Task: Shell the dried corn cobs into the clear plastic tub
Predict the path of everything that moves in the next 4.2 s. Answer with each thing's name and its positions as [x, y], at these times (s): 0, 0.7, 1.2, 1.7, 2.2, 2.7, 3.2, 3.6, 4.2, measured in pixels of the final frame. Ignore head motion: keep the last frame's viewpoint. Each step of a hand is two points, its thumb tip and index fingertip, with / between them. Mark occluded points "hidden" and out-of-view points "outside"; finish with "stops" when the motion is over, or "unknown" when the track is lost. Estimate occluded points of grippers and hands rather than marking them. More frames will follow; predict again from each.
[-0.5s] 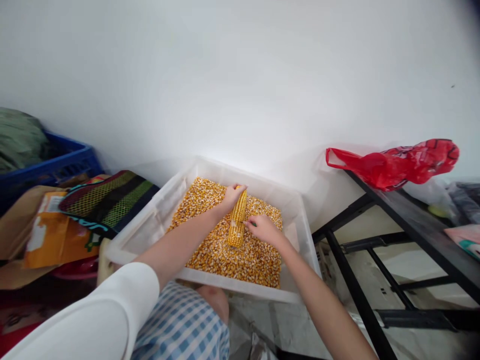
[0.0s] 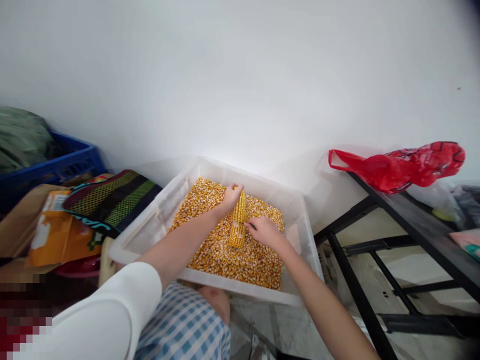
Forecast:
left hand: [242, 187]/[241, 190] [246, 187]/[245, 189] [259, 195]/[257, 195] [255, 189]/[251, 193] [254, 194]/[250, 191] [252, 193]/[249, 191] [253, 194]/[250, 193] [261, 197]/[260, 194] [253, 190]/[250, 188]

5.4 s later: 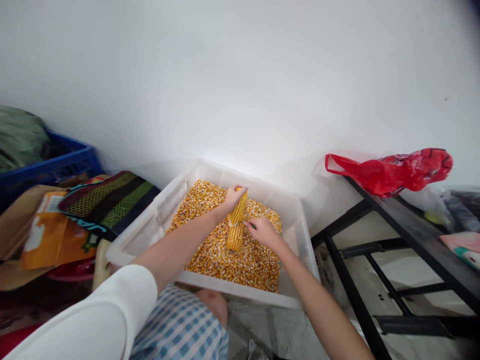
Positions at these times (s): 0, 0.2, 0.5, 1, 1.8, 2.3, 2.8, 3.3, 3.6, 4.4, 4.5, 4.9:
small dark-handled metal tool: [250, 224] [249, 225] [248, 227] [244, 227] [244, 227] [241, 231] [247, 225] [241, 226] [241, 226] [249, 227] stops
right hand: [247, 224]/[249, 230] [245, 225]/[247, 230] [246, 227]/[248, 231] [246, 229]/[249, 232] [245, 230]/[246, 232] [241, 232]/[244, 240] [244, 225]/[246, 230] [245, 231]/[245, 233] [244, 231]/[243, 233] [246, 229]/[248, 235] stops

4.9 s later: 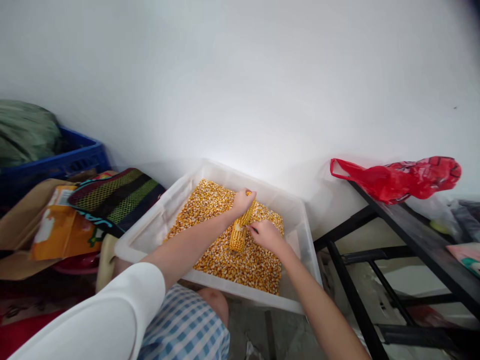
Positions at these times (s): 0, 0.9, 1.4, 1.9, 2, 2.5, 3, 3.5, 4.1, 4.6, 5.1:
left hand: [255, 191]/[252, 193] [262, 196]/[258, 196] [262, 196]/[260, 197] [257, 192]/[255, 193] [259, 193]/[256, 194] [267, 202]/[266, 202] [269, 203]/[268, 203] [261, 195]/[257, 195] [257, 192]/[252, 194] stops

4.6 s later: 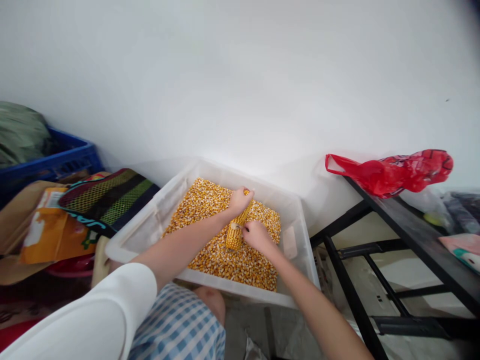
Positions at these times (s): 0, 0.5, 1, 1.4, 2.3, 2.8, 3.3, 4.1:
left hand: [253, 190]/[249, 192] [253, 190]/[249, 192] [261, 196]/[257, 196] [263, 199]/[260, 198] [250, 189]/[249, 192] stops

